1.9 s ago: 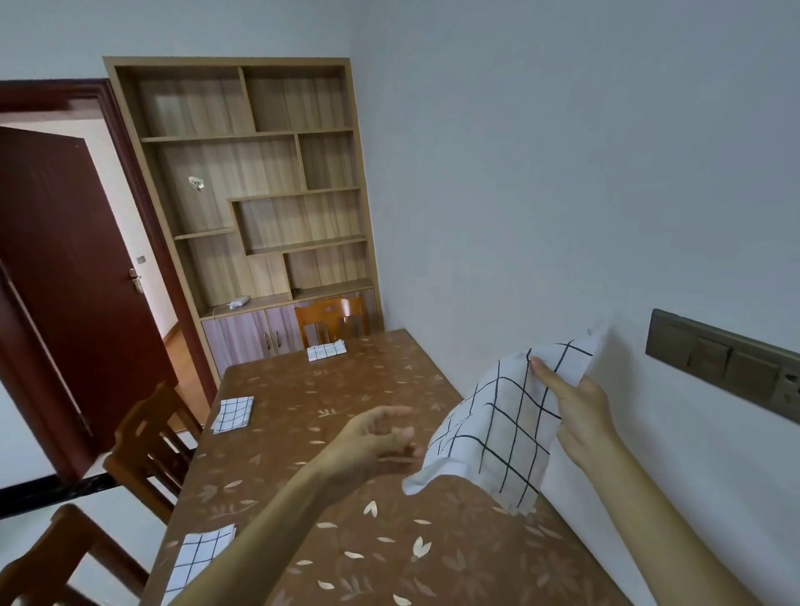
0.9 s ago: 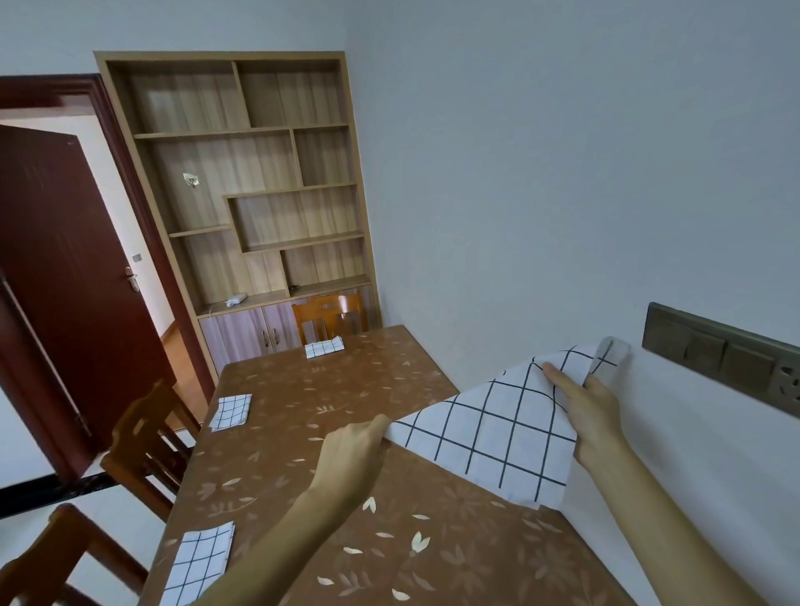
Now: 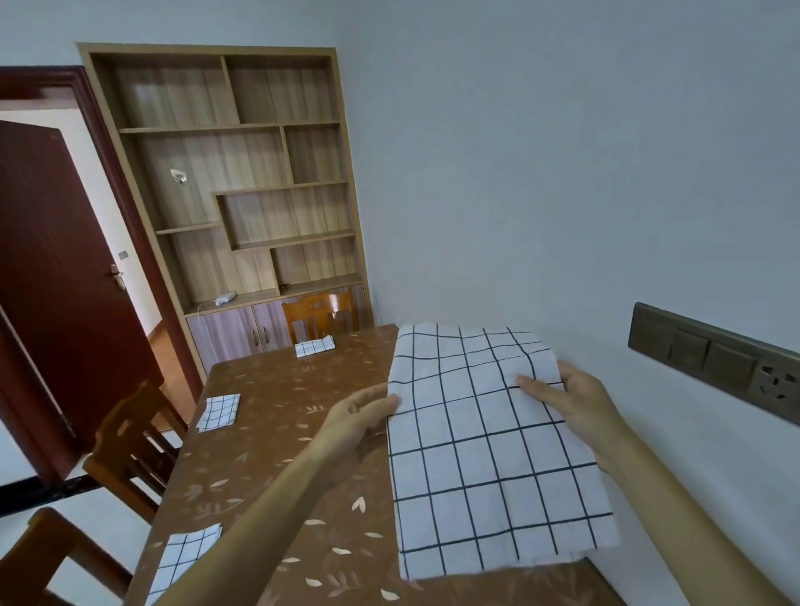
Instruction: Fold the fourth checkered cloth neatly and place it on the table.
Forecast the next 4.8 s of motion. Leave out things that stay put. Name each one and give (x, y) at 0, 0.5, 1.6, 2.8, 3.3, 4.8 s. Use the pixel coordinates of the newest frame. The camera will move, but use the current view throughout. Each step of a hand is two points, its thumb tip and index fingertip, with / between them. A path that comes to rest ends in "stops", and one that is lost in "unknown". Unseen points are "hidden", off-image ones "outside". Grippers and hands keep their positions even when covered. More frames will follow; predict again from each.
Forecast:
white checkered cloth: (488, 450) (452, 442) (429, 434) (436, 386) (439, 405) (463, 410)
left hand: (398, 402)/(401, 393) (382, 398)/(375, 365) (345, 379)/(342, 364) (398, 368)/(402, 367) (409, 376)/(424, 375) (404, 411)/(403, 375)
right hand: (520, 377)/(517, 370) (502, 394)/(501, 364) (485, 382)/(479, 358) (474, 369)/(488, 342) (462, 378)/(456, 370) (493, 359)/(487, 353)

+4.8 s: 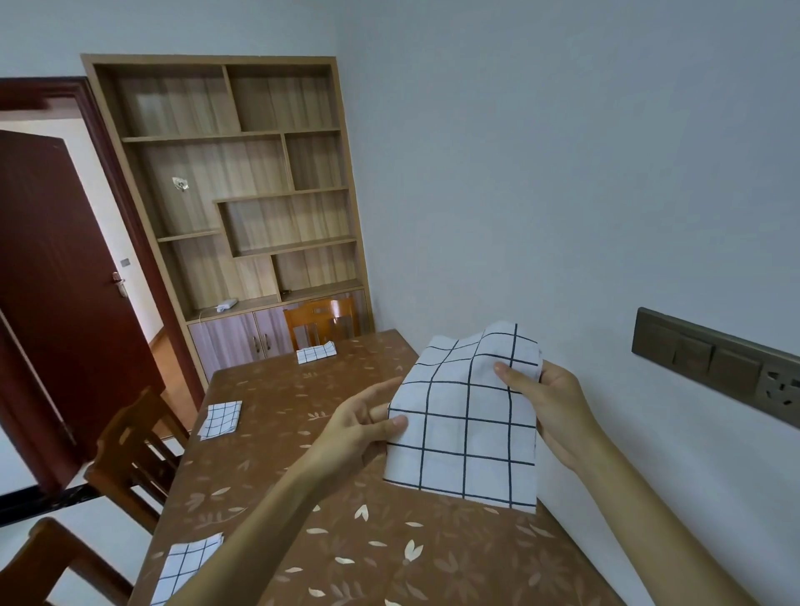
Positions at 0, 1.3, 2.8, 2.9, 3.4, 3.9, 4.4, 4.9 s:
white checkered cloth: (468, 417) (457, 421) (450, 440) (447, 437) (421, 474) outside outside outside
left hand: (407, 419)/(406, 382) (418, 386)/(420, 381) (361, 390)/(399, 408) (371, 389)/(398, 405) (393, 481)/(393, 465) outside outside outside
right hand: (497, 366)/(491, 359) (512, 349)/(488, 388) (515, 380)/(479, 395) (495, 390)/(474, 392) (452, 450)/(447, 438) (440, 599)/(443, 596) outside outside

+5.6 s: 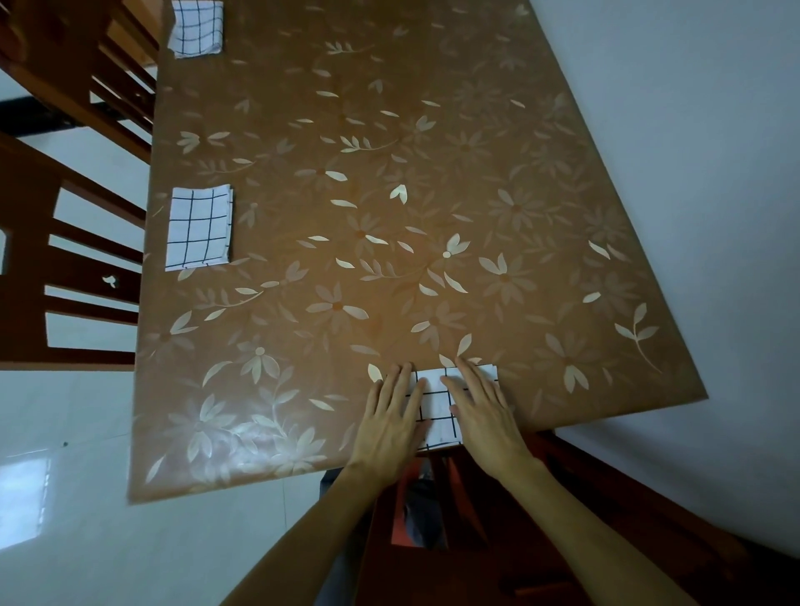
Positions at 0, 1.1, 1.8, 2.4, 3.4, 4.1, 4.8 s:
white checkered cloth: (442, 405) (459, 413) (448, 398) (452, 396) (460, 390) stops
left hand: (425, 423)/(414, 385) (363, 473)/(357, 425) (413, 463)/(422, 409) (382, 445)/(378, 411) (96, 440)/(94, 429) (171, 272)/(167, 250) (162, 279)/(160, 263)
right hand: (458, 409)/(449, 380) (458, 469)/(433, 408) (485, 450)/(467, 409) (426, 430)/(433, 391) (202, 415)/(216, 384) (207, 258)/(210, 232) (177, 263)/(192, 244)

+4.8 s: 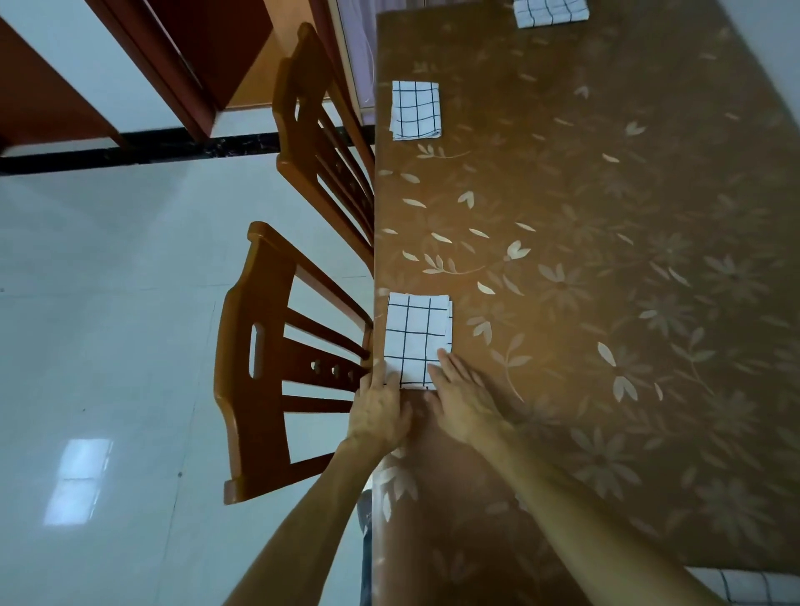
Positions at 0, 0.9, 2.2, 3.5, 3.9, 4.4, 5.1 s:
left hand: (407, 400)/(397, 375) (403, 419)/(396, 385) (107, 428)/(123, 410) (207, 114)/(221, 118) (269, 41)/(284, 47) (347, 54)/(361, 58) (404, 76)/(418, 82)
right hand: (427, 386)/(431, 358) (427, 392)/(434, 363) (184, 423)/(213, 389) (235, 136)/(253, 134) (298, 74)/(315, 75) (358, 93)/(369, 106) (398, 113)/(419, 121)

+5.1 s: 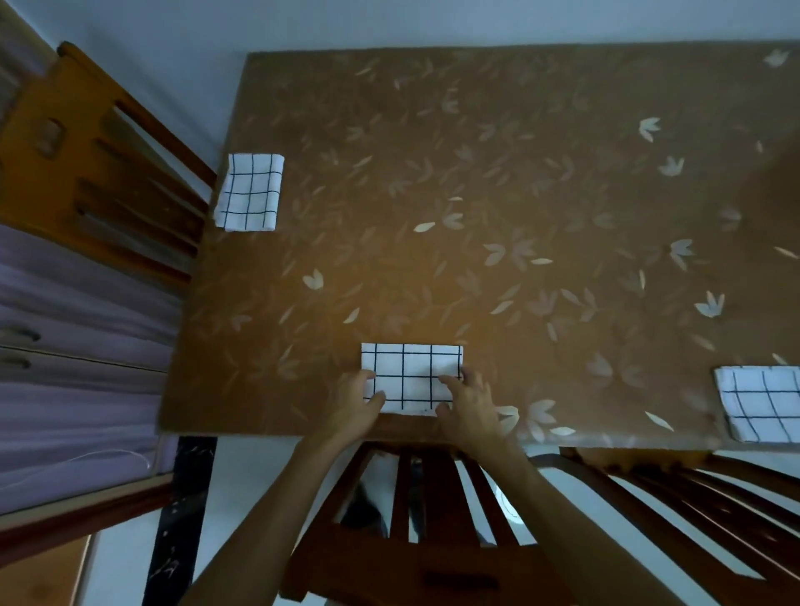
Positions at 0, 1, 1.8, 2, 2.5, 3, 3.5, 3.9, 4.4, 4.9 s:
white checkered cloth: (411, 377) (422, 380) (445, 388) (446, 389) (461, 386) (461, 386) (461, 386) (461, 386) hidden hidden
white checkered cloth: (250, 192) (250, 192) (250, 192) (250, 192) (250, 192) (250, 192) (250, 192) (250, 192) (242, 181) (238, 170)
left hand: (381, 391)/(373, 371) (395, 405)/(396, 382) (405, 414)/(407, 391) (401, 419)/(406, 394) (303, 403)/(310, 393) (109, 387)/(119, 379) (126, 296)/(138, 284) (206, 230)/(211, 210) (231, 208)/(226, 190) (221, 199)/(222, 186)
right hand: (446, 405)/(444, 376) (463, 431)/(459, 412) (488, 437)/(483, 419) (484, 441)/(480, 426) (385, 431)/(401, 397) (205, 406)/(227, 366) (194, 299)/(214, 271) (242, 232)/(251, 218) (243, 205)/(258, 198) (243, 196)/(255, 187)

